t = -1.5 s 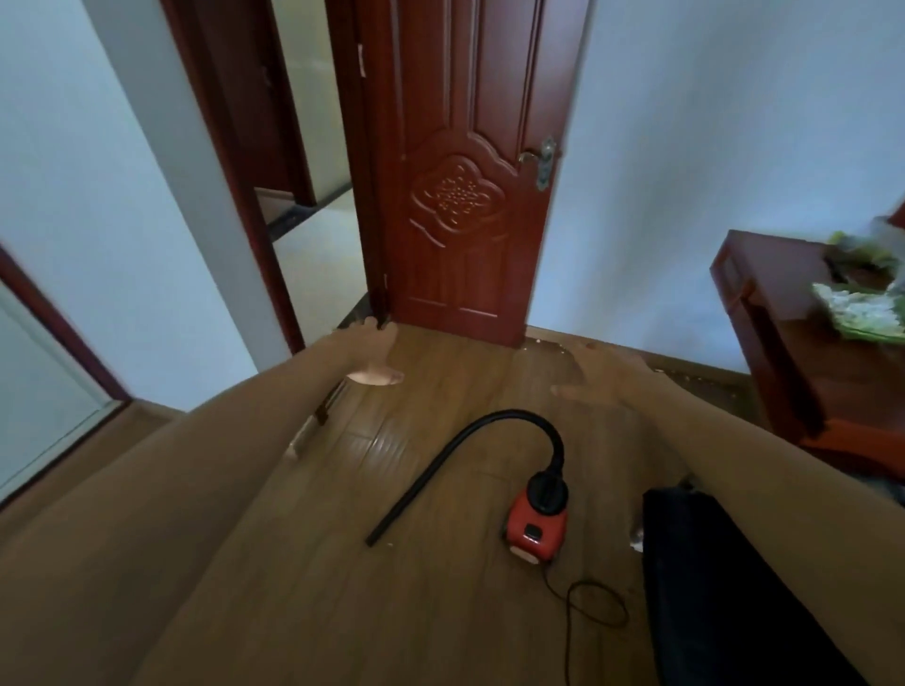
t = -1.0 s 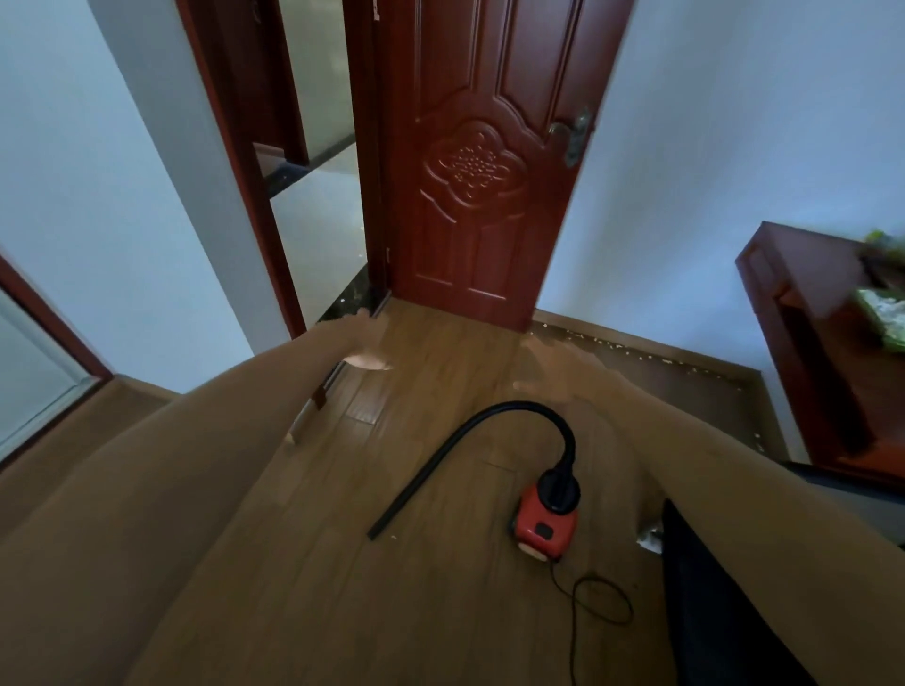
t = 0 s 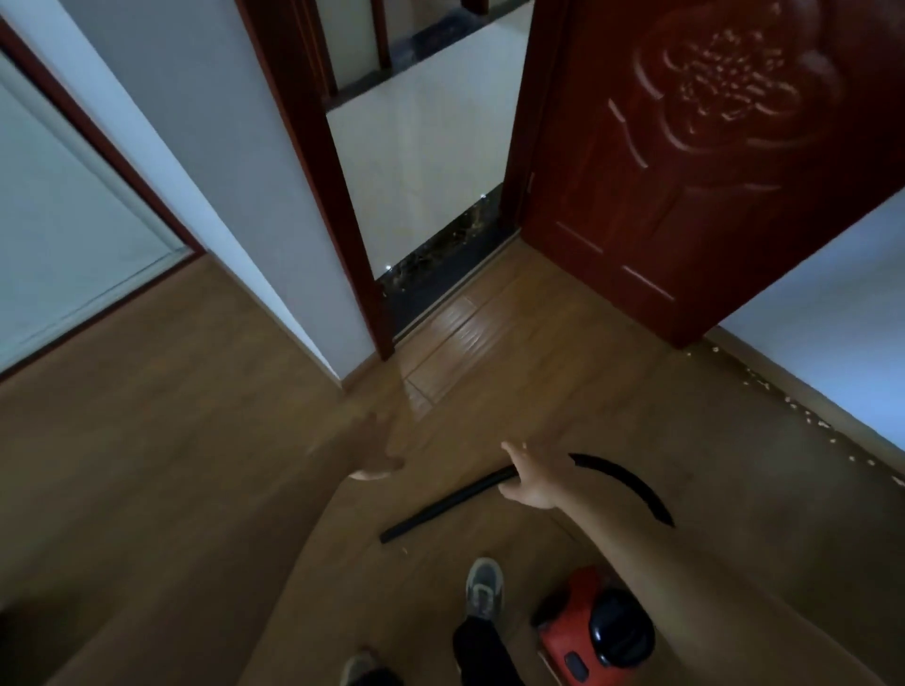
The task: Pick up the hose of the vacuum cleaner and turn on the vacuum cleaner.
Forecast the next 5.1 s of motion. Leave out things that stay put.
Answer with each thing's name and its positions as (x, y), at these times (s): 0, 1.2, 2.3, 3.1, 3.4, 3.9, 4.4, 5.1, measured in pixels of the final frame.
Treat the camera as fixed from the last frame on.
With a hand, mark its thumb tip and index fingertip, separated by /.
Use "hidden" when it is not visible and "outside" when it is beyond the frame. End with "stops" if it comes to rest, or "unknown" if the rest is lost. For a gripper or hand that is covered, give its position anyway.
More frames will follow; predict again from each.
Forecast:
black ribbed vacuum hose: (583, 461) (583, 461) (520, 475) (515, 410) (569, 352) (685, 357) (711, 422) (722, 424)
left hand: (404, 455)/(389, 410) (405, 563)/(393, 539) (430, 502)/(434, 514) (455, 382)/(459, 390) (526, 305)/(525, 310) (762, 264)/(736, 248) (834, 375)/(840, 353) (800, 388)/(805, 376)
right hand: (496, 482)/(504, 436) (435, 543)/(439, 524) (489, 494)/(482, 483) (518, 416)/(523, 400) (582, 367)/(594, 354) (696, 372)/(718, 361) (727, 416)/(750, 419) (732, 422)/(748, 420)

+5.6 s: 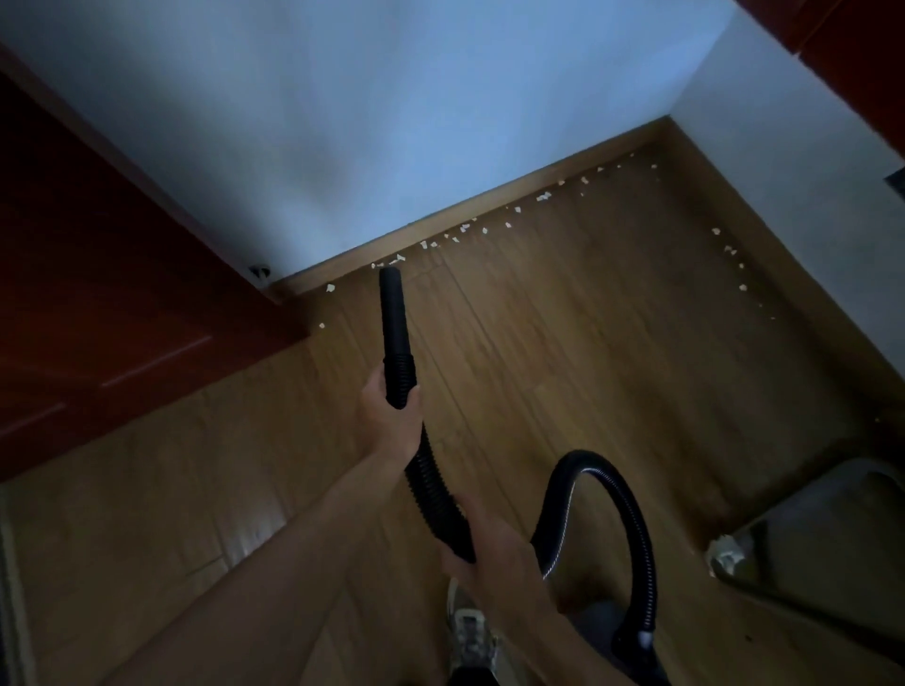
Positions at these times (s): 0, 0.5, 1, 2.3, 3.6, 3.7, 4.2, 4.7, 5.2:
black ribbed vacuum hose: (431, 495) (483, 504) (440, 492) outside outside outside outside outside outside
left hand: (417, 382)/(394, 358) (502, 385)/(482, 344) (488, 386)/(473, 341) outside outside outside outside outside outside
right hand: (439, 530)/(448, 483) (476, 525)/(492, 486) (428, 515)/(453, 482) outside outside outside outside outside outside

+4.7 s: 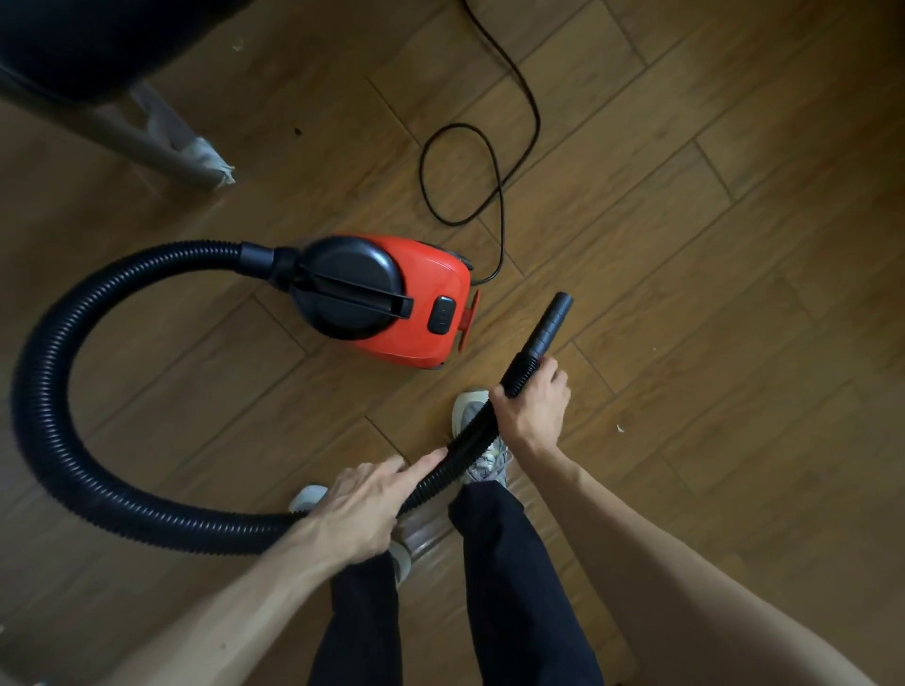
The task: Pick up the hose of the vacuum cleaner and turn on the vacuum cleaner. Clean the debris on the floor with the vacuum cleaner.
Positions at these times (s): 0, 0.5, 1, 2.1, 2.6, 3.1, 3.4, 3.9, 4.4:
black ribbed vacuum hose: (254, 533) (259, 524) (262, 524) (273, 610) (35, 642) outside outside outside outside
left hand: (389, 503)/(442, 426) (396, 485)/(437, 408) (391, 490)/(439, 424) (276, 654)/(264, 525) (102, 655)/outside outside outside outside outside
right hand: (500, 390)/(534, 365) (437, 359)/(442, 303) (440, 369)/(441, 308) (305, 475)/(266, 353) outside outside outside outside outside

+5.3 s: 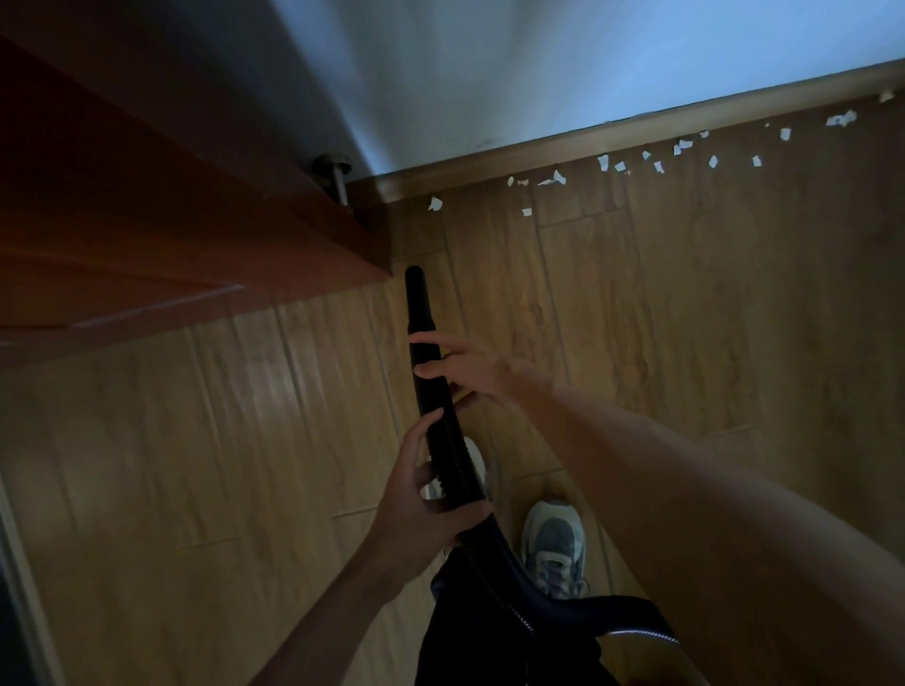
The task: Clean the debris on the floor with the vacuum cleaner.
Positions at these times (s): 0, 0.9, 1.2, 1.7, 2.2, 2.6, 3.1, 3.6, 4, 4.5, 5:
black ribbed vacuum hose: (455, 474) (440, 454) (433, 445) (460, 427) (495, 428) (542, 419) (536, 400) (552, 392) (574, 389) (606, 375) (639, 358)
left hand: (492, 507)/(453, 415) (466, 496)/(434, 393) (461, 491)/(431, 387) (489, 465)/(452, 369) (528, 462)/(497, 373) (576, 449)/(550, 361) (570, 424)/(534, 340) (591, 415)/(552, 330) (616, 415)/(575, 328) (656, 393)/(610, 310) (693, 377)/(652, 296)
right hand: (418, 371)/(411, 340) (415, 382)/(406, 315) (407, 375)/(401, 312) (427, 357)/(422, 296) (469, 360)/(462, 304) (514, 351)/(514, 291) (496, 329)/(486, 268) (515, 321)/(505, 265) (543, 319)/(537, 263) (572, 300)/(570, 246) (609, 286)/(609, 233)

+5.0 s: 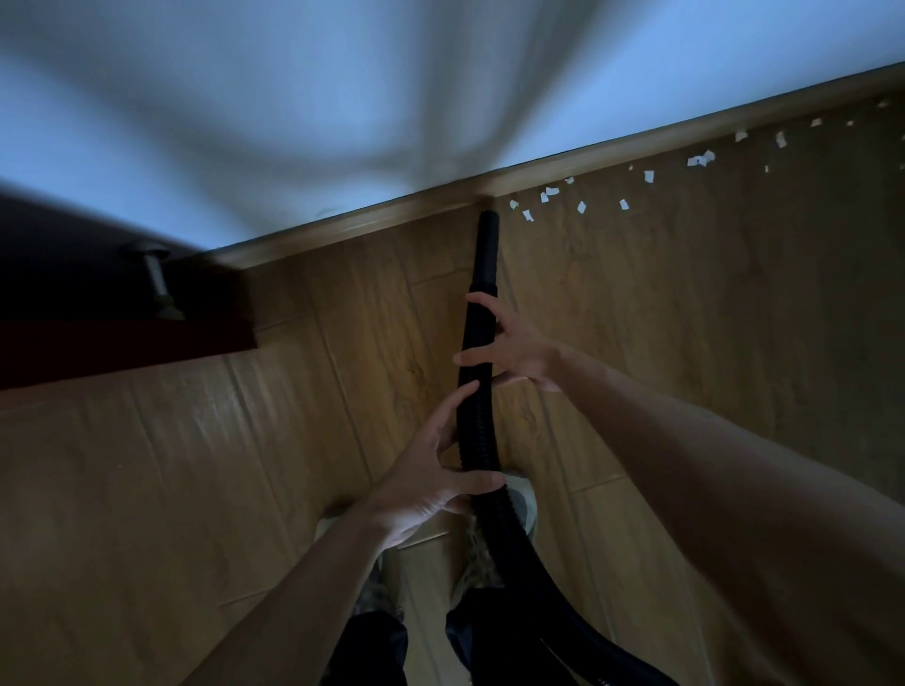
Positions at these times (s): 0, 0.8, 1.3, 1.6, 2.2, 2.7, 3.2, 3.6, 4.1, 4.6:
black ribbed vacuum hose: (478, 447) (519, 431) (538, 414) (562, 417) (555, 403) (549, 399) (584, 401) (587, 381) (596, 365) (631, 366)
left hand: (508, 483)/(481, 384) (554, 464)/(526, 368) (574, 442)/(550, 350) (600, 450)/(582, 357) (592, 432)/(576, 338) (582, 429)/(573, 337) (616, 437)/(619, 342) (620, 413)/(624, 317) (628, 396)/(633, 302) (665, 398)/(666, 308)
right hand: (455, 363)/(461, 300) (499, 351)/(506, 289) (517, 335)/(524, 272) (548, 341)/(555, 281) (540, 321)/(543, 258) (537, 320)/(546, 257) (580, 325)/(596, 269) (579, 302)/(591, 243) (586, 288)/(596, 227) (621, 289)/(630, 232)

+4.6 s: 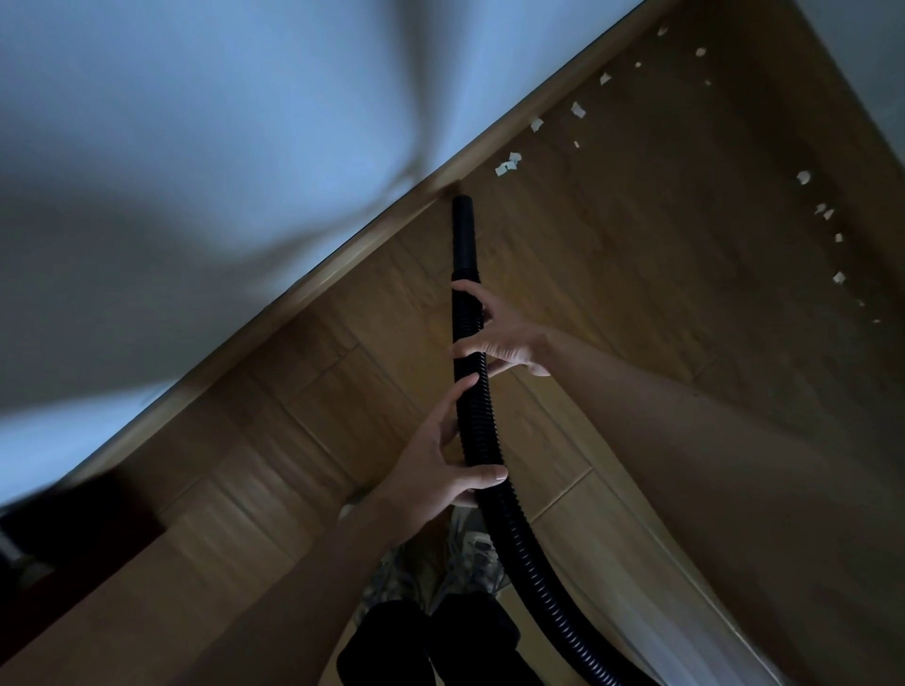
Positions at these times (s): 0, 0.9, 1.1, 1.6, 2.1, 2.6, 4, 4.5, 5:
black ribbed vacuum hose: (479, 441) (502, 398) (501, 386) (502, 362) (500, 331) (515, 329) (565, 296) (575, 264) (591, 252)
left hand: (507, 478)/(483, 378) (532, 431)/(516, 331) (532, 420)/(520, 318) (529, 397)/(529, 296) (521, 365)/(527, 274) (538, 358)/(537, 269) (591, 322)/(593, 231) (604, 288)/(608, 197) (612, 278)/(624, 188)
right hand: (453, 358)/(447, 289) (477, 315)/(478, 246) (480, 305)/(482, 237) (486, 281)/(495, 217) (490, 252)/(502, 192) (503, 254)/(511, 190) (552, 218)/(566, 158) (563, 191)/(578, 134) (582, 182)/(599, 123)

